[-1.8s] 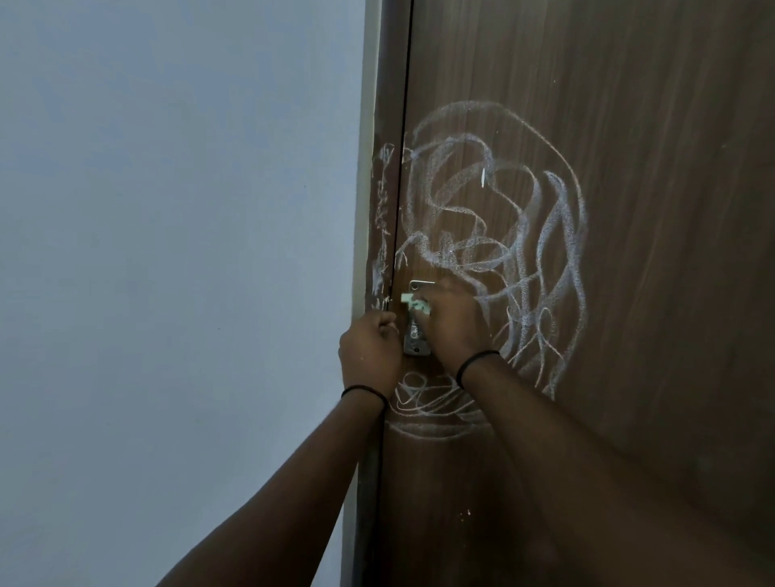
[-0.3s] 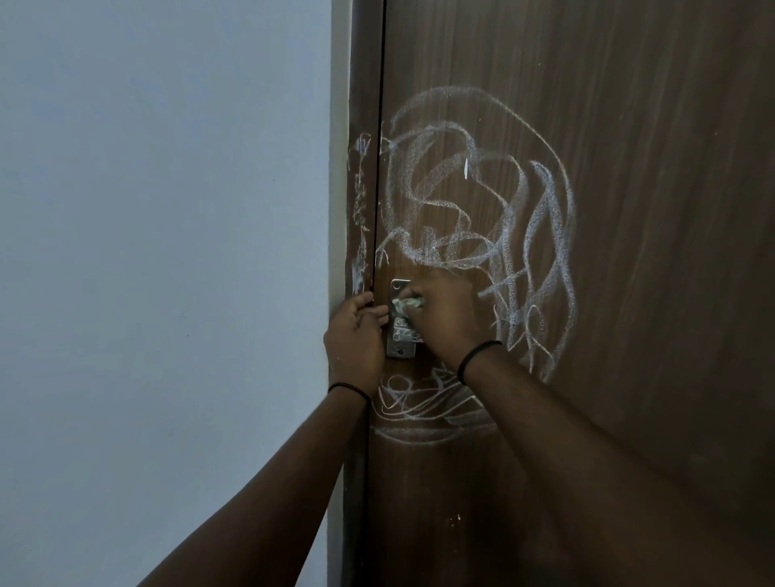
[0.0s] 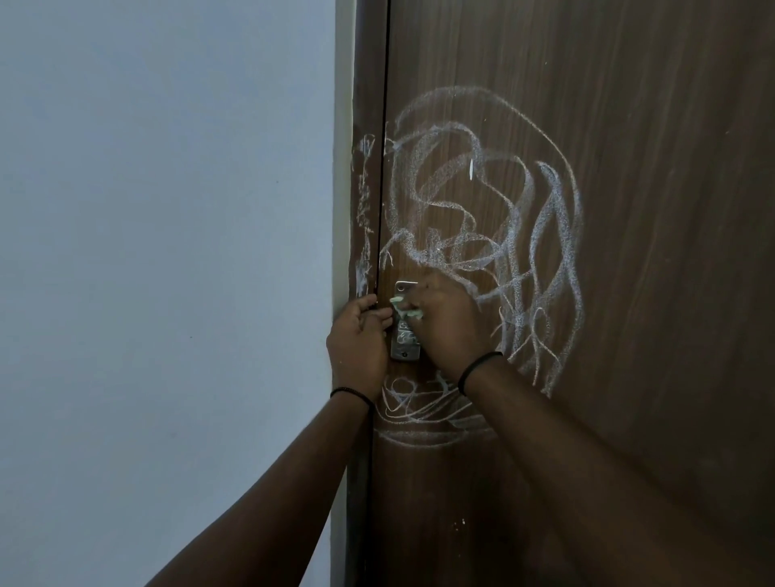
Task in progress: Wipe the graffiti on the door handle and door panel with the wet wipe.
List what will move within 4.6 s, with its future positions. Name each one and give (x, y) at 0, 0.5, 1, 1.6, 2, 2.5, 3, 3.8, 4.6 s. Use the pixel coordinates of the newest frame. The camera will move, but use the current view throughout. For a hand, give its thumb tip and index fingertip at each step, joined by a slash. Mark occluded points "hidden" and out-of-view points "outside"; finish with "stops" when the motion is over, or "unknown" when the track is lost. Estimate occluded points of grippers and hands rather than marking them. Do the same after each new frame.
crumpled light green wet wipe: (406, 306) (392, 275) (433, 287) (408, 312) (407, 328) (415, 321) (472, 333) (479, 344) (415, 355)
left hand: (370, 314)/(377, 297) (372, 317)/(382, 298) (374, 320)/(382, 302) (374, 321)/(380, 304) (374, 323)/(381, 307) (372, 326)/(378, 308) (378, 322)/(384, 308) (380, 324)/(386, 311) (380, 332)/(384, 319)
right hand: (410, 313)/(403, 308) (415, 287)/(394, 277) (427, 298)/(423, 289) (414, 318)/(398, 321) (416, 326)/(396, 330) (408, 326)/(409, 325) (467, 335)/(464, 328) (485, 341)/(480, 335) (414, 358)/(413, 347)

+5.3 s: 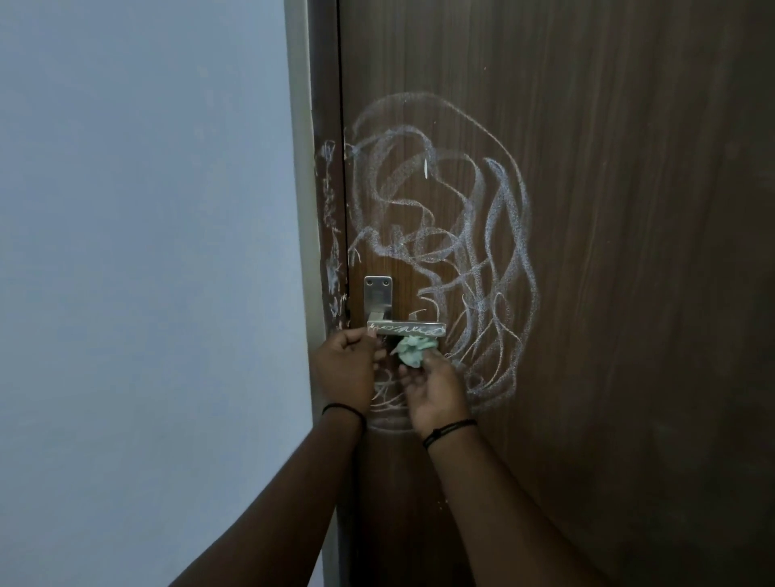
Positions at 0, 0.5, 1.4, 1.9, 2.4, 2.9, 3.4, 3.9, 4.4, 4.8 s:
crumpled light green wet wipe: (415, 349) (383, 337) (423, 338) (428, 339) (443, 314) (381, 338) (377, 326) (381, 344) (435, 336) (367, 316)
left hand: (370, 333)/(377, 331) (352, 323)/(374, 328) (355, 323)/(372, 325) (355, 325)/(374, 326) (355, 328)/(376, 335) (338, 320)/(371, 329) (334, 325)/(355, 325) (351, 330)/(368, 329) (349, 344)/(364, 342) (351, 324)/(372, 329)
right hand: (413, 351)/(406, 341) (387, 342)/(381, 332) (419, 348)/(418, 328) (427, 350)/(430, 327) (452, 330)/(448, 306) (378, 354)/(382, 341) (385, 340)/(391, 329) (393, 352)/(397, 345) (441, 341)/(445, 337) (375, 312)/(382, 312)

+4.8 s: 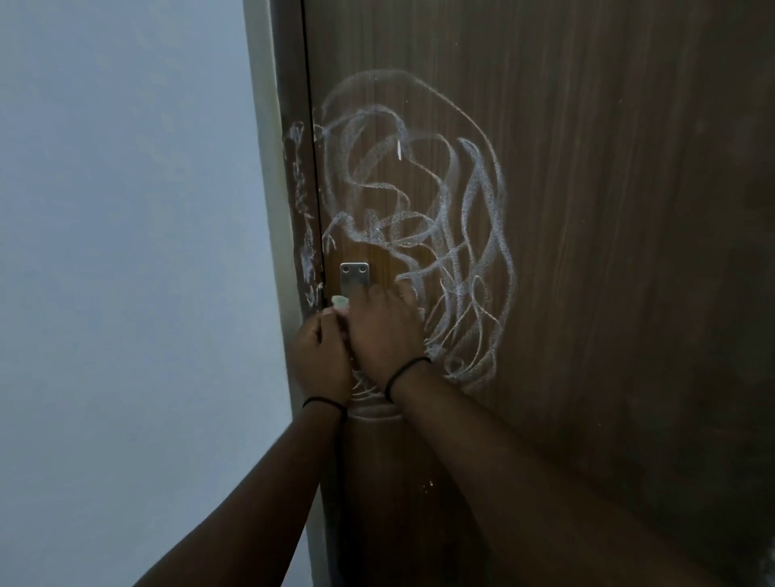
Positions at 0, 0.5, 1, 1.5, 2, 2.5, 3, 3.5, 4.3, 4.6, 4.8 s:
crumpled light green wet wipe: (341, 304) (413, 304) (403, 336) (415, 325) (348, 313) (350, 293) (346, 314) (373, 323) (358, 300) (394, 306) (420, 308)
left hand: (326, 312)/(348, 317) (321, 312)/(336, 312) (333, 324)/(351, 333) (382, 335)/(394, 329) (335, 318)/(346, 318) (335, 290)/(335, 286) (329, 314)/(341, 311) (365, 319)/(374, 327) (329, 298)/(349, 306) stops
right hand: (350, 299)/(358, 299) (415, 301)/(415, 314) (418, 322)/(395, 318) (421, 340)/(423, 313) (343, 334)/(339, 331) (379, 328)/(376, 342) (381, 339)/(377, 349) (367, 327)/(361, 313) (354, 297)/(363, 311) (397, 293)/(392, 301) (428, 301)/(420, 305)

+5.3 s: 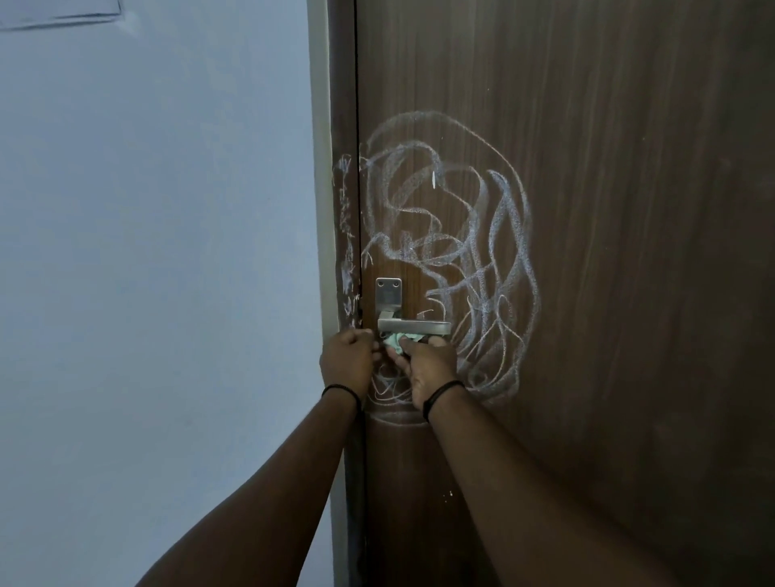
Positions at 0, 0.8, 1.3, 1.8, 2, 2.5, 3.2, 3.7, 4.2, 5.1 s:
crumpled light green wet wipe: (403, 343) (400, 354) (395, 351) (380, 340) (380, 335) (383, 282) (415, 298) (372, 342) (413, 331) (388, 339)
left hand: (366, 333)/(378, 334) (385, 356)/(386, 352) (371, 345)/(381, 357) (364, 335)/(367, 328) (364, 326)/(365, 319) (372, 266)/(376, 262) (396, 294)/(399, 289) (371, 338)/(366, 343) (373, 333)/(382, 331) (378, 341)/(388, 340)
right hand: (398, 340)/(402, 332) (407, 356)/(408, 352) (401, 359)/(401, 352) (382, 354)/(374, 352) (382, 350)/(374, 348) (398, 360)/(394, 360) (420, 356)/(416, 365) (410, 359)/(405, 361) (415, 338)/(422, 328) (388, 340)/(383, 352)

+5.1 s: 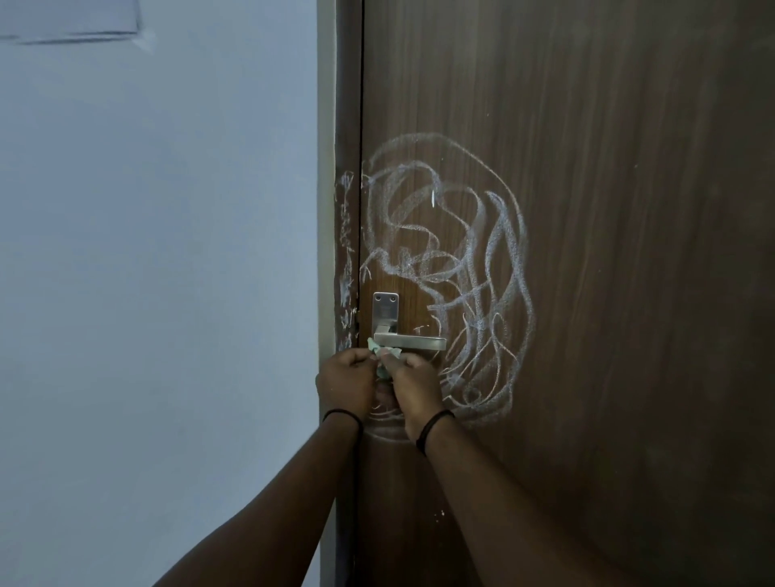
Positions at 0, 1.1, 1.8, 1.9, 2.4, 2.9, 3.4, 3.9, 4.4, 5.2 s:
crumpled light green wet wipe: (384, 353) (349, 292) (367, 268) (374, 268) (380, 266) (366, 254) (367, 261) (404, 251) (408, 256) (425, 225)
left hand: (374, 355)/(384, 354) (363, 321)/(371, 308) (356, 308)/(366, 292) (355, 306)/(364, 291) (361, 304)/(369, 292) (387, 314)/(388, 284) (385, 312)/(388, 284) (390, 312)/(389, 287) (388, 314)/(388, 289) (405, 296)/(401, 262)
right hand: (383, 355)/(378, 367) (366, 294)/(365, 292) (374, 263)/(367, 257) (373, 280)/(368, 276) (393, 267)/(387, 260) (377, 260)/(375, 260) (379, 268)/(376, 267) (417, 252)/(414, 248) (414, 256)/(415, 255) (440, 228)/(431, 226)

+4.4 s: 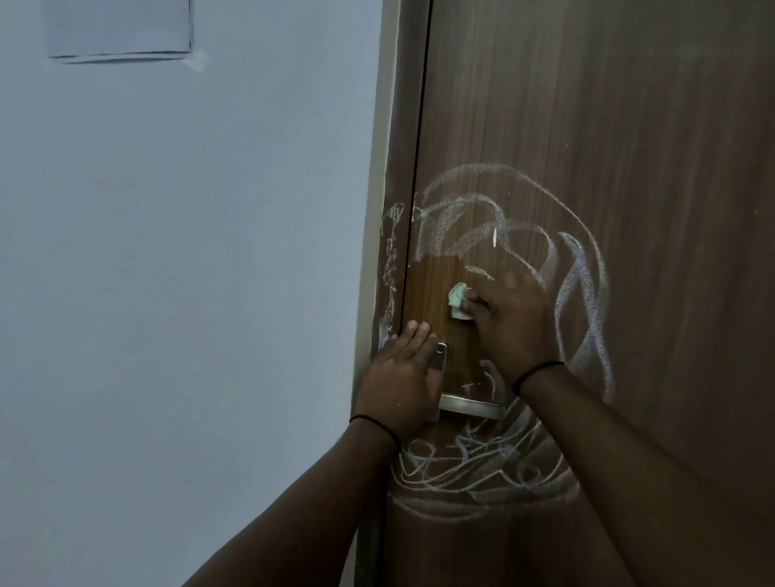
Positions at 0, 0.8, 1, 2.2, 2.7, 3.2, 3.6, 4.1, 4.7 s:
crumpled light green wet wipe: (460, 301) (483, 267) (445, 280) (417, 240) (444, 246) (432, 245) (421, 219) (411, 234) (448, 177)
left hand: (433, 368)/(433, 336) (455, 348)/(450, 307) (450, 351)/(447, 315) (441, 358)/(444, 324) (442, 361)/(442, 324) (444, 358)/(442, 325) (449, 309)/(445, 270) stops
right hand: (467, 302)/(469, 300) (502, 271)/(490, 269) (462, 282)/(453, 285) (425, 247)/(423, 242) (456, 244)/(449, 245) (443, 244)/(440, 242) (435, 219)/(430, 220) (420, 232)/(419, 233) (460, 173)/(459, 170)

